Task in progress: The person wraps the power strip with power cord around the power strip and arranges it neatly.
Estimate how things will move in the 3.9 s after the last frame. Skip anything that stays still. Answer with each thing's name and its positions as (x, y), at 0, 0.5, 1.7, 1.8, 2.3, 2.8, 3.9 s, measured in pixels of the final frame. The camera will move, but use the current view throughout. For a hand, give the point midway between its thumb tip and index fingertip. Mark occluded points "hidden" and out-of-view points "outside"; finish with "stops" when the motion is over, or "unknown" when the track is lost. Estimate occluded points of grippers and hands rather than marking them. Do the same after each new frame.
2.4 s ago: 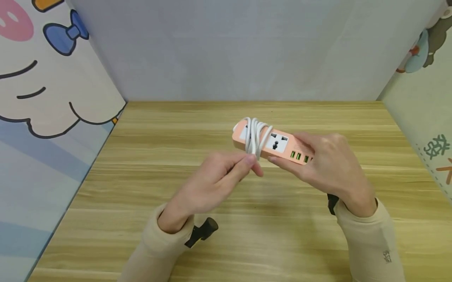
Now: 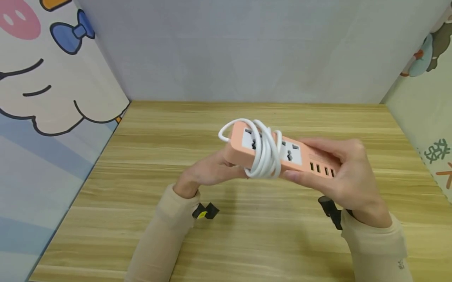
pink power strip with white cord: (285, 156) (282, 161) (272, 192) (270, 196) (265, 209) (259, 201) (256, 174)
left hand: (256, 154) (261, 161) (239, 176) (239, 179) (241, 191) (235, 186) (241, 172)
right hand: (282, 160) (280, 165) (271, 196) (272, 201) (270, 213) (262, 205) (252, 175)

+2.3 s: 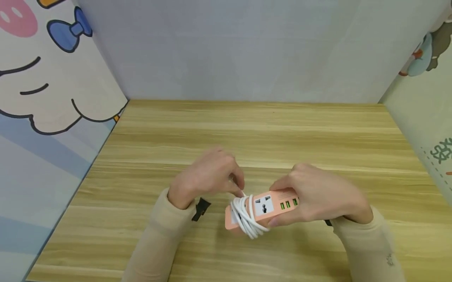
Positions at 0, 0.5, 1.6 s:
pink power strip with white cord: (263, 209) (258, 200) (255, 173)
left hand: (240, 190) (234, 185) (240, 172)
right hand: (269, 213) (261, 205) (251, 175)

